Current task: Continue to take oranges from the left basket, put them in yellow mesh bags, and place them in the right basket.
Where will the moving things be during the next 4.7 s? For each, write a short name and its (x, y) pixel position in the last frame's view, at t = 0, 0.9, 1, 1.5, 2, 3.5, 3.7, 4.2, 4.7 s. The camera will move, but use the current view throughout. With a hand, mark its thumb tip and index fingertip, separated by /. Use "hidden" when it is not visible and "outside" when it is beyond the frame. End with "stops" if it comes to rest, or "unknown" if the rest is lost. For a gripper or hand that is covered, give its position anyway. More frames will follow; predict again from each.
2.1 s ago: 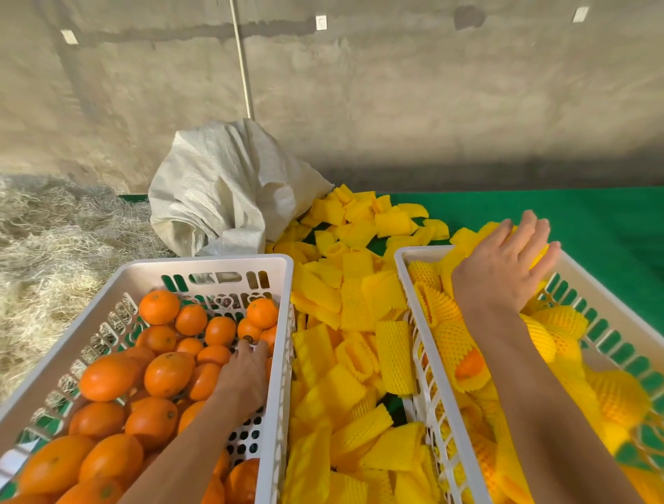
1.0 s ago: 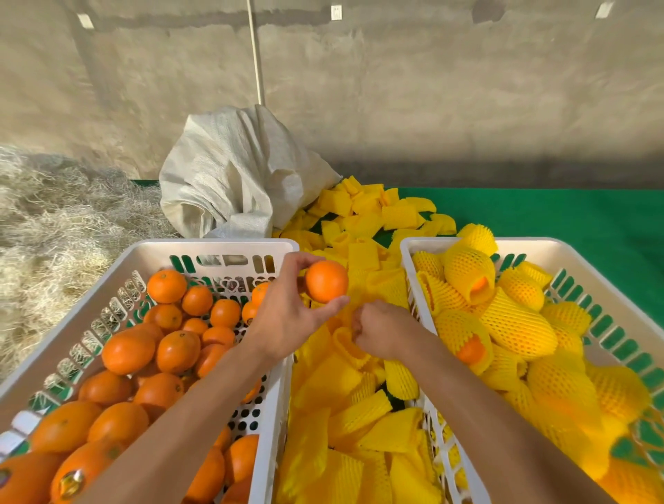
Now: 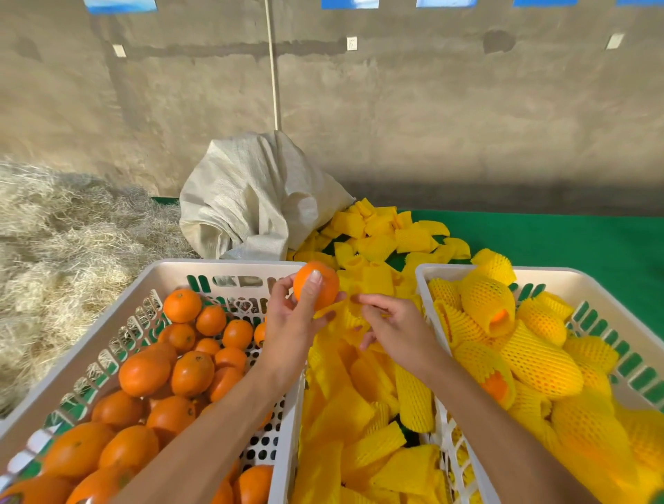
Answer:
orange: (315, 286) (316, 286) (319, 285) (327, 290) (375, 312) (366, 338) (355, 335) (343, 325) (340, 319)
yellow foam mesh sleeve: (348, 309) (352, 305) (353, 309) (366, 356) (358, 383) (338, 385) (339, 373) (357, 314) (347, 317)
left hand: (317, 275)/(313, 273) (300, 270)/(319, 268) (300, 270)/(317, 269) (321, 283)/(327, 273) (353, 285)/(369, 296) (363, 330)/(355, 320) (358, 338)/(346, 317) (351, 328)/(344, 309) (360, 337)/(342, 312)
right hand: (363, 304)/(351, 296) (367, 305)/(363, 296) (364, 312)/(369, 316) (373, 367)/(385, 349) (354, 390)/(345, 371) (355, 371)/(344, 357) (363, 359)/(347, 338) (361, 306)/(350, 284) (374, 278)/(365, 275)

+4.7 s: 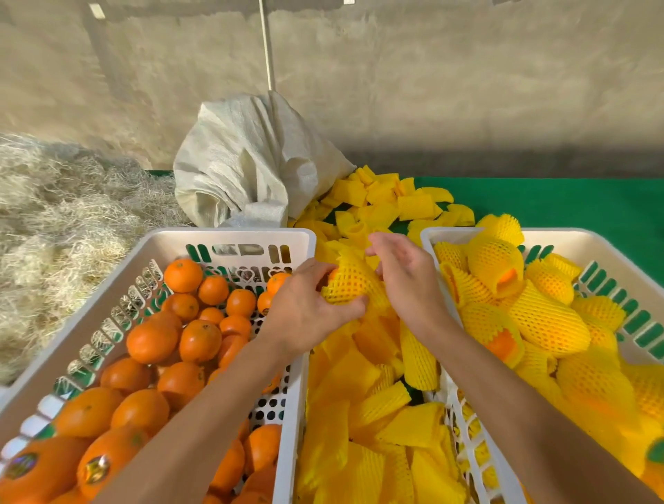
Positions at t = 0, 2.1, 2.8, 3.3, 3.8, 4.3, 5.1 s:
orange: (345, 281) (498, 259) (532, 297) stops
yellow foam mesh sleeve: (353, 279) (495, 256) (532, 297) stops
orange: hidden hidden (343, 302) (351, 320) (347, 320) (391, 353) (387, 389)
yellow foam mesh sleeve: hidden hidden (416, 348) (398, 348) (401, 354) (371, 398) (386, 430)
left hand: (366, 299)/(346, 275) (287, 367)/(286, 351) (362, 304)/(318, 270) (357, 310)/(319, 292) (343, 303)/(354, 296) (380, 339)/(385, 323) (408, 367)/(386, 355)
right hand: (379, 239)/(370, 237) (465, 261)/(503, 235) (428, 316)/(415, 290) (399, 313)/(411, 323) (406, 382)/(425, 342) (377, 413)/(387, 406) (407, 424)/(381, 374)

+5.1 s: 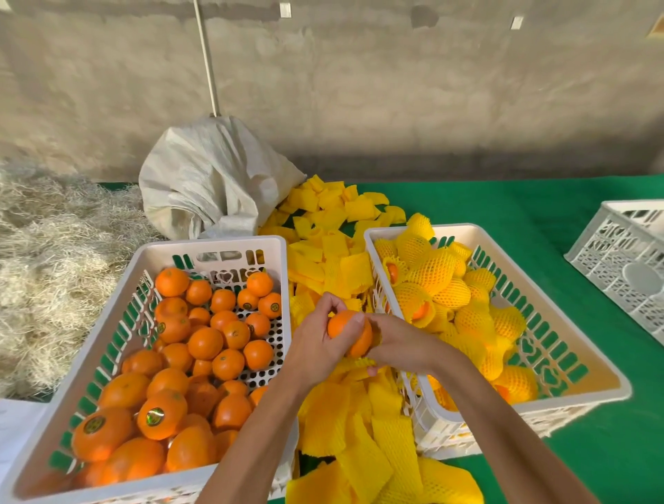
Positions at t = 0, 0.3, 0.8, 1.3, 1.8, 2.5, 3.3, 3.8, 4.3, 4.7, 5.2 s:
orange: (350, 333) (346, 321) (345, 316) (357, 324) (338, 316) (338, 320) (371, 294) (412, 303) stops
yellow foam mesh sleeve: (351, 362) (368, 324) (360, 319) (367, 336) (354, 326) (346, 316) (367, 293) (412, 303) stops
orange: hidden hidden hidden hidden hidden hidden hidden hidden (240, 415) (235, 416) (274, 315)
yellow foam mesh sleeve: hidden hidden hidden hidden hidden hidden hidden hidden (327, 389) (337, 378) (323, 362)
left hand: (361, 313)/(347, 314) (364, 315)/(339, 310) (357, 309)/(348, 313) (380, 323)/(358, 312) (358, 308)/(331, 305) (362, 311)/(328, 295) (385, 298)/(361, 279) (346, 300)/(340, 291) (270, 407)/(254, 399) (244, 419)/(244, 393) (277, 306)/(261, 296)
right hand: (363, 354)/(345, 329) (370, 328)/(365, 300) (361, 332)/(362, 296) (382, 316)/(371, 307) (362, 333)/(367, 308) (372, 323)/(373, 313) (394, 321)/(395, 304) (373, 332)/(365, 326) (320, 409)/(329, 379) (342, 359)/(352, 362) (339, 343)/(339, 342)

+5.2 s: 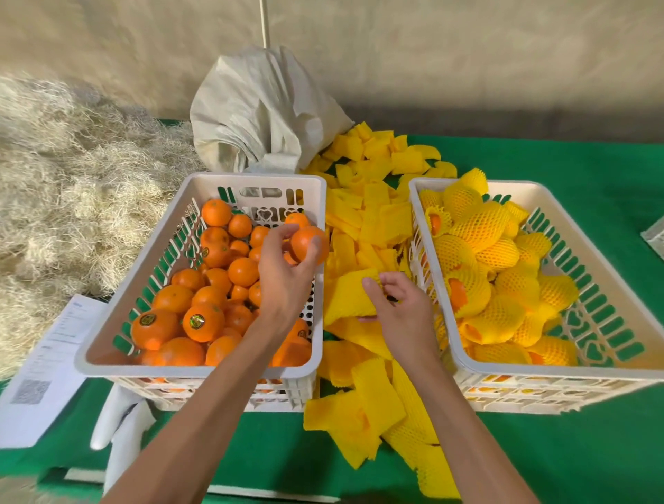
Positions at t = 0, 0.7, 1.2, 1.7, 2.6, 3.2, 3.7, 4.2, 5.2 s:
orange: (309, 245) (363, 248) (363, 248) (388, 271) (402, 287) (389, 283) (384, 290) (384, 295) (486, 261)
yellow foam mesh sleeve: (352, 295) (378, 291) (378, 297) (378, 324) (405, 305) (395, 278) (386, 286) (386, 293) (484, 258)
left hand: (312, 236)/(297, 226) (356, 243)/(351, 230) (365, 244)/(354, 230) (373, 246)/(400, 260) (420, 291)/(400, 275) (406, 291)/(382, 261) (394, 285)/(379, 273) (382, 296)/(389, 296) (374, 239)/(374, 241)
right hand: (370, 279)/(371, 279) (389, 285)/(379, 279) (359, 313)/(392, 277) (380, 332)/(395, 302) (407, 312)/(412, 263) (401, 300)/(405, 258) (390, 293)/(399, 253) (386, 291)/(387, 252) (470, 271)/(507, 245)

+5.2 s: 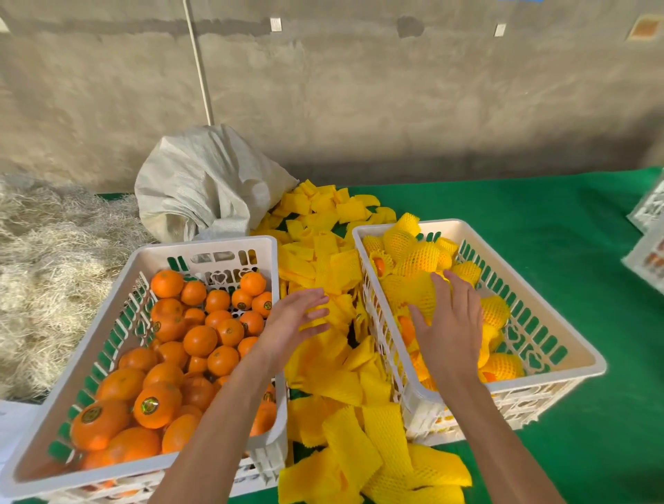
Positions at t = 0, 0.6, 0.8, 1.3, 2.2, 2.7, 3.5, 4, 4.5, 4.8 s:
orange: hidden hidden hidden hidden (247, 321) (319, 301) (309, 296) (315, 303) (322, 305) (319, 300)
yellow foam mesh sleeve: hidden hidden hidden (335, 358) (322, 354) (333, 338) (332, 334) (339, 321) (337, 338) (334, 346)
flat yellow foam mesh sleeve: hidden hidden hidden hidden (353, 312) (360, 289) (367, 301) hidden hidden hidden
left hand: (323, 290)/(325, 291) (268, 352)/(261, 347) (275, 402)/(267, 394) (272, 424)/(279, 416) (234, 303)/(238, 314) (326, 286)/(328, 289) (301, 282)/(314, 285) (313, 280)/(304, 292) (322, 286)/(314, 299) (311, 278)/(309, 286)
right hand: (413, 306)/(438, 279) (321, 365)/(325, 333) (321, 397)/(320, 363) (326, 355)/(340, 332) (343, 330)/(365, 364) (351, 324)/(350, 339) (356, 327)/(342, 331) (354, 322)/(343, 319) (344, 349)/(343, 316) (325, 363)/(346, 313)

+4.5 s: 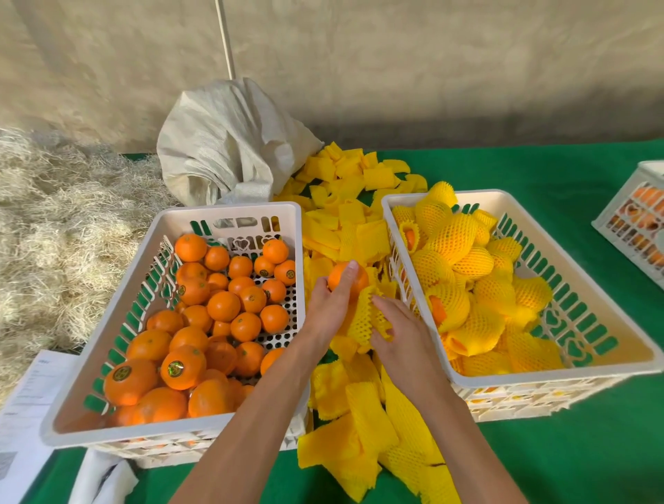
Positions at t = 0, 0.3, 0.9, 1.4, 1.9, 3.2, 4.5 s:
orange: (348, 280) (346, 273) (365, 295) (364, 297) (376, 296) (382, 273) (471, 279)
yellow foam mesh sleeve: (363, 315) (359, 322) (363, 340) (383, 315) (373, 305) (382, 273) (474, 283)
left hand: (349, 260)/(340, 272) (339, 251)/(335, 258) (362, 270)/(362, 298) (393, 304)/(352, 283) (393, 310)/(361, 277) (375, 303)/(357, 250) (276, 370)/(280, 346)
right hand: (370, 326)/(370, 292) (350, 339)/(372, 289) (374, 340)/(386, 325) (397, 294)/(387, 263) (386, 294)/(378, 272) (392, 286)/(411, 259) (381, 324)/(377, 322)

